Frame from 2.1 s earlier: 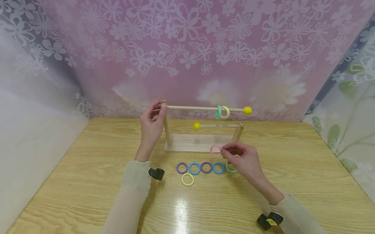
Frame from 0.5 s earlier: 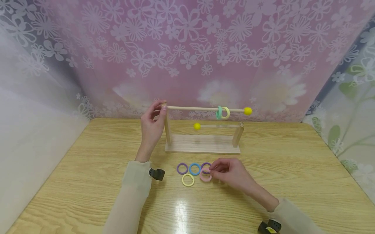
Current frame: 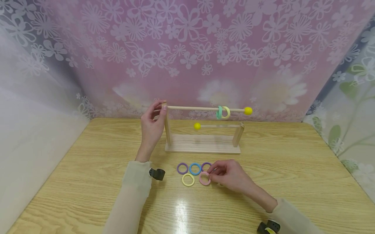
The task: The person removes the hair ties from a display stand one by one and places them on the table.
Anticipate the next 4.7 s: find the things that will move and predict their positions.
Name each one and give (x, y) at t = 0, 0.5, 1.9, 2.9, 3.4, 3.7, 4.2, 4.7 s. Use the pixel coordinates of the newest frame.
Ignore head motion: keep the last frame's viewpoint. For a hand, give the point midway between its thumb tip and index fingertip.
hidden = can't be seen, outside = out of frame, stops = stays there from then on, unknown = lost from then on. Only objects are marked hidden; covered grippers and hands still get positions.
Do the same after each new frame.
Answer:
right hand: (215, 175) (213, 176) (219, 163) (231, 142) (235, 137) (237, 133) (237, 126) (235, 119)

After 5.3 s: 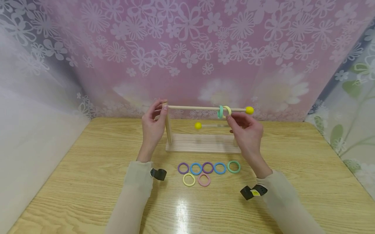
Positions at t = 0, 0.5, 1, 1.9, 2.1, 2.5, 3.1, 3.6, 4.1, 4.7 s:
pale yellow hair tie: (227, 112) (227, 112) (229, 112) (237, 111) (239, 111) (242, 111) (246, 110) (249, 110) (251, 111) (252, 110)
mint green hair tie: (221, 112) (221, 112) (221, 112) (225, 113) (227, 113) (231, 112) (234, 112) (236, 112) stops
right hand: (234, 116) (235, 115) (239, 113) (248, 114) (249, 114) (252, 113) (257, 112) (259, 112) stops

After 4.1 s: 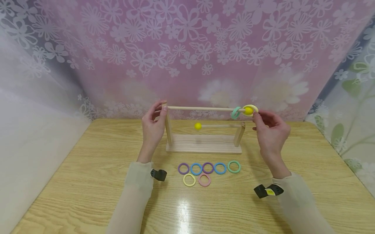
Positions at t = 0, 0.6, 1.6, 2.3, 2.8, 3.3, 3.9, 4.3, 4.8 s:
pale yellow hair tie: (250, 110) (251, 110) (254, 115) (258, 118) (257, 122) (252, 128) (245, 134) (241, 139) (234, 150)
right hand: (261, 111) (261, 111) (264, 117) (268, 121) (268, 125) (264, 130) (257, 134) (252, 138) (245, 149)

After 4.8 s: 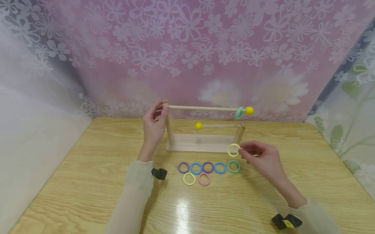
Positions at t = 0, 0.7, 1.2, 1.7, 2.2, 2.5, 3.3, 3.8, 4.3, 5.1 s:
pale yellow hair tie: (234, 150) (227, 161) (224, 168) (221, 171) (219, 176) (218, 178) stops
right hand: (245, 149) (238, 159) (234, 165) (231, 168) (227, 173) (227, 174) (227, 176) (227, 171) (235, 157) (245, 138)

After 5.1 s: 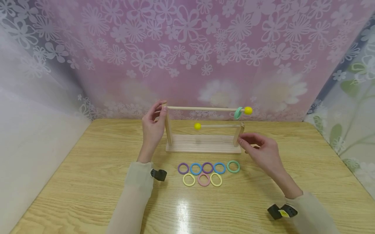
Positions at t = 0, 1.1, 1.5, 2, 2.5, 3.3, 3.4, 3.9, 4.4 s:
mint green hair tie: (238, 113) (238, 113) (238, 113) (238, 113) (238, 112) (241, 112) (241, 112) (247, 111) (252, 112)
right hand: (244, 138) (246, 122) (243, 118) (241, 117) (243, 116) (249, 115) (251, 114) (256, 114) (261, 114)

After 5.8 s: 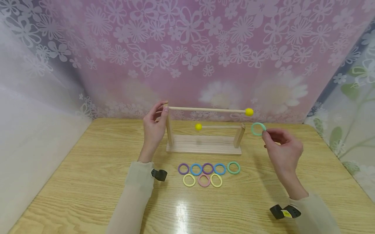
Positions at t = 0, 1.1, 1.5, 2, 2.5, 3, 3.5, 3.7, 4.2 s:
mint green hair tie: (258, 129) (246, 144) (245, 149) (242, 154) (238, 163) (235, 170) (233, 175) (232, 178) (232, 179)
right hand: (270, 131) (258, 144) (256, 149) (254, 154) (249, 160) (246, 167) (242, 172) (242, 174) (241, 176)

